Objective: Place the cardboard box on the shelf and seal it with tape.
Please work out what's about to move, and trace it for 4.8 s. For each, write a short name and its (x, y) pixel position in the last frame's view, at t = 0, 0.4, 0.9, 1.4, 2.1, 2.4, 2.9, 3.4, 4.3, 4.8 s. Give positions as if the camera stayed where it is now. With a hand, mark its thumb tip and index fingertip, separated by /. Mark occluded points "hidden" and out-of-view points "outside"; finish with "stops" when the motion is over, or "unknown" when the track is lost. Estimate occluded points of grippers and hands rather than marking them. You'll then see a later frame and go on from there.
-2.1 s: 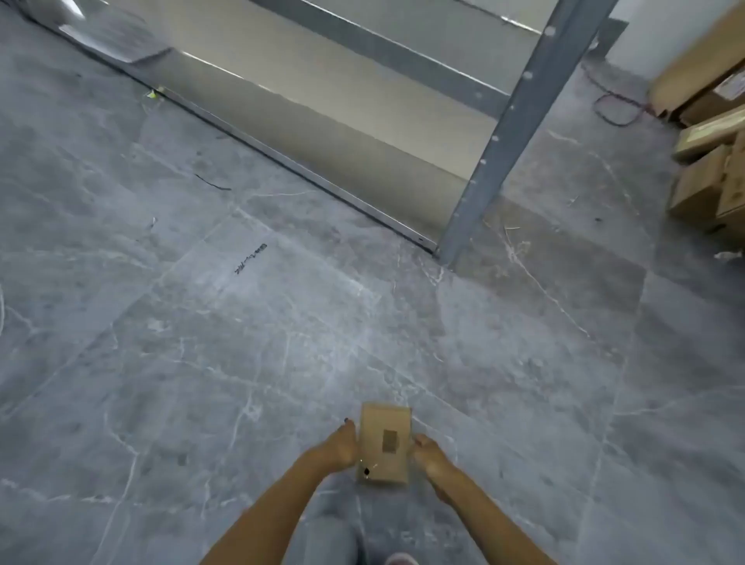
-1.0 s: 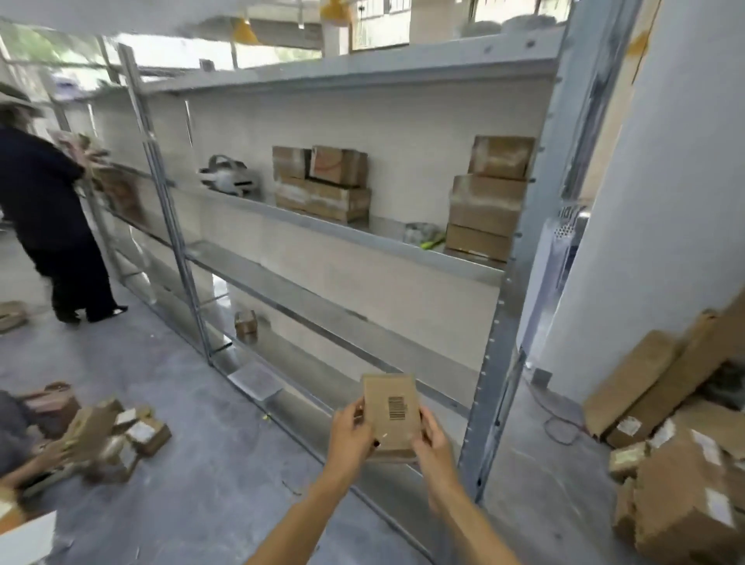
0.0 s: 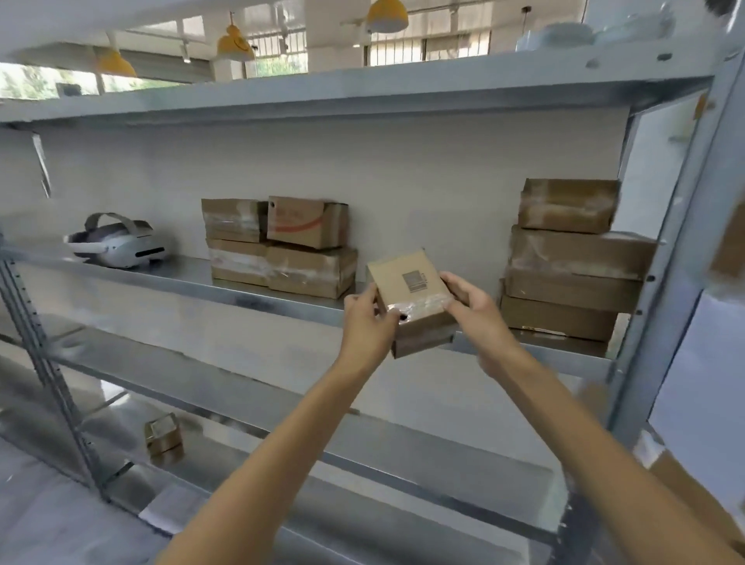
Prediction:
small cardboard box with barcode: (413, 302) (399, 274) (375, 273) (379, 274) (364, 263) stops
roll of clear tape: (450, 311) (450, 311) (450, 311) (445, 307) (430, 263) (431, 260) (431, 269) (449, 275) (399, 324) (393, 297)
left hand: (396, 313)/(398, 286) (383, 283)/(386, 277) (370, 285)/(376, 265) (381, 288)/(385, 267) (423, 250)/(430, 236) (421, 236)/(433, 241) (408, 248)/(416, 250) (413, 247)/(402, 242) (394, 272)/(370, 255) (406, 214)/(386, 196)
right hand: (446, 301)/(439, 273) (429, 270)/(418, 251) (417, 265)/(402, 255) (439, 314)/(443, 309) (433, 255)/(426, 259) (425, 268)/(420, 267) (443, 269)/(430, 274) (472, 295)/(449, 280) (384, 312)/(379, 342) (390, 278)/(377, 304)

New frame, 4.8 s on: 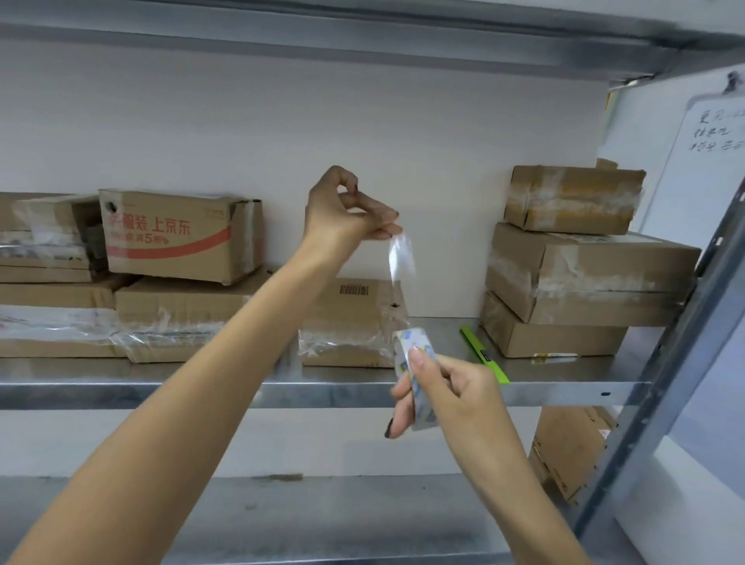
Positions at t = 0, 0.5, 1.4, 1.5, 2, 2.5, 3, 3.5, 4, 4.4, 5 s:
small cardboard box with barcode: (352, 324) (352, 324) (352, 324) (352, 324) (355, 323) (355, 333) (355, 328) (350, 355) (350, 352) (356, 351) (384, 359)
roll of clear tape: (417, 376) (395, 373) (392, 374) (393, 378) (401, 392) (409, 399) (445, 294) (382, 262) (449, 311) (445, 322) (391, 263)
left hand: (386, 220)/(356, 192) (385, 242)/(368, 218) (393, 282)/(385, 268) (387, 279)/(388, 270) (403, 287)/(397, 300) (413, 318)/(397, 290) (394, 247)/(400, 270) (357, 277)/(369, 295) (358, 282)/(371, 289) (386, 282)/(407, 282) (359, 289)/(374, 299)
right hand: (413, 346)/(396, 398) (401, 339)/(382, 387) (397, 348)/(382, 393) (396, 348)/(378, 394) (398, 356)/(375, 392) (413, 368)/(387, 401) (452, 255)/(448, 259) (367, 230)/(368, 237) (418, 289)/(426, 297) (408, 302)/(417, 308) (402, 220)/(392, 245)

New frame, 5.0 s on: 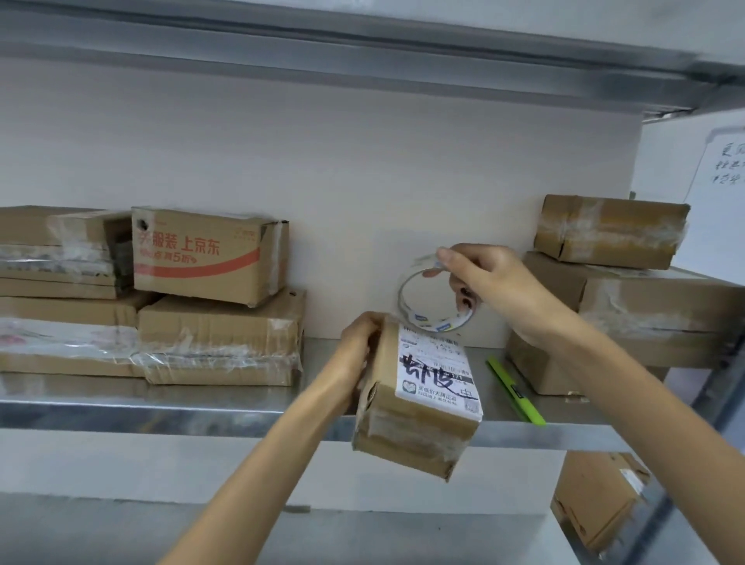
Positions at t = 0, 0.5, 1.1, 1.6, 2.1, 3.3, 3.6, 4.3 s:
small cardboard box with barcode: (419, 396) (399, 400) (402, 399) (404, 398) (398, 373) (384, 380) (386, 377) (406, 382)
roll of clear tape: (436, 296) (428, 297) (499, 370) (489, 373) (487, 319) (476, 334) (462, 351) (423, 297)
left hand: (385, 316)/(400, 326) (393, 365)/(394, 318) (390, 366)/(401, 316) (397, 353)/(411, 321) (406, 311)/(410, 309) (377, 344)/(389, 303) (377, 342)/(387, 305) (388, 308)/(373, 301)
right hand: (438, 248)/(426, 273) (408, 253)/(410, 278) (462, 344)/(472, 363) (448, 342)/(461, 360) (456, 282)/(454, 286) (444, 308)/(474, 329) (432, 323)/(461, 344) (381, 287)/(373, 270)

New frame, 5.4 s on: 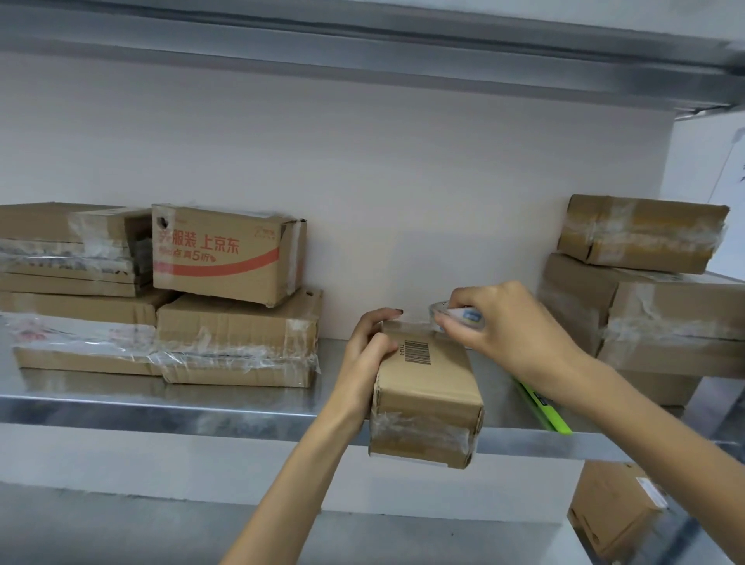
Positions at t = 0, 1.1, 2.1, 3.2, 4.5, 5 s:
green utility knife: (545, 408) (532, 372) (523, 350) (532, 289) (426, 265) (417, 270)
left hand: (397, 346)/(407, 317) (388, 320)/(404, 316) (389, 320)/(406, 317) (386, 316)/(403, 314) stops
right hand: (435, 311)/(457, 324) (554, 397)/(544, 383) (510, 360)/(484, 342) (481, 248)/(459, 255) (404, 270)/(414, 291) (398, 269)/(414, 295)

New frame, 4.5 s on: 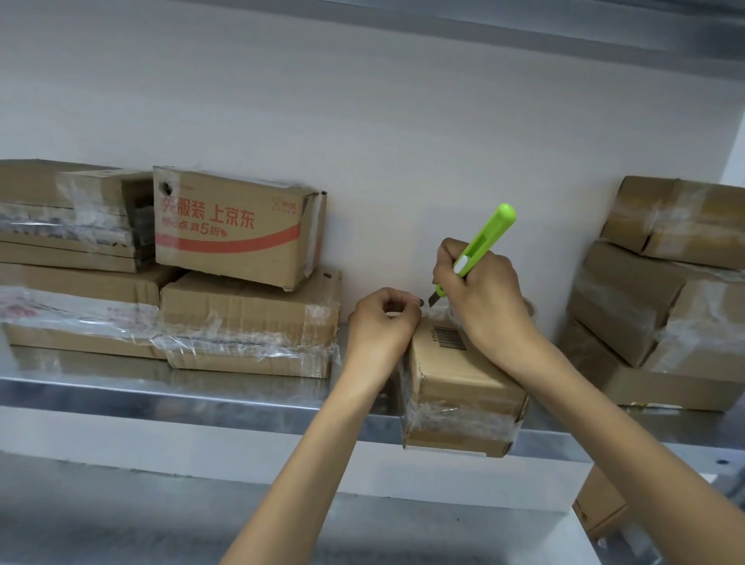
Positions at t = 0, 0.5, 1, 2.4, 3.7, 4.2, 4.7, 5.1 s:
green utility knife: (475, 252) (466, 257) (461, 253) (485, 263) (528, 257) (502, 271) (599, 265) (546, 397)
right hand: (440, 255)/(451, 279) (434, 253)/(454, 284) (430, 253)/(441, 279) (441, 251)/(456, 275) (472, 248)/(469, 280) (450, 268)/(455, 292) (529, 228)/(516, 248) (533, 368)/(518, 358)

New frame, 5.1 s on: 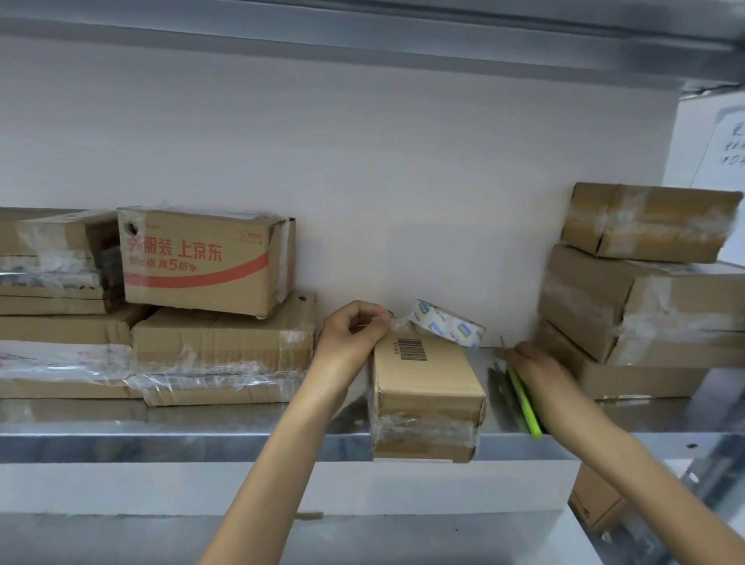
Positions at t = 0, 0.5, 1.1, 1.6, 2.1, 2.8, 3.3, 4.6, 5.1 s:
small cardboard box with barcode: (426, 393) (428, 395) (432, 389) (455, 398) (455, 398) (455, 398) (455, 398) (434, 386) (434, 385)
roll of clear tape: (447, 324) (435, 313) (469, 301) (495, 302) (559, 298) outside outside hidden hidden
left hand: (385, 317)/(392, 316) (393, 316)/(403, 309) (391, 320)/(395, 310) (429, 296)/(432, 289) (524, 254)/(518, 254) (661, 365)/(734, 340) (565, 434)/(589, 434) (391, 317)/(401, 320) (388, 317)/(409, 332)
right hand: (510, 372)/(495, 363) (399, 315)/(401, 309) (447, 286)/(445, 290) (491, 282)/(481, 276) (539, 266)/(536, 249) (652, 426)/(704, 310) (631, 438)/(622, 371) unknown

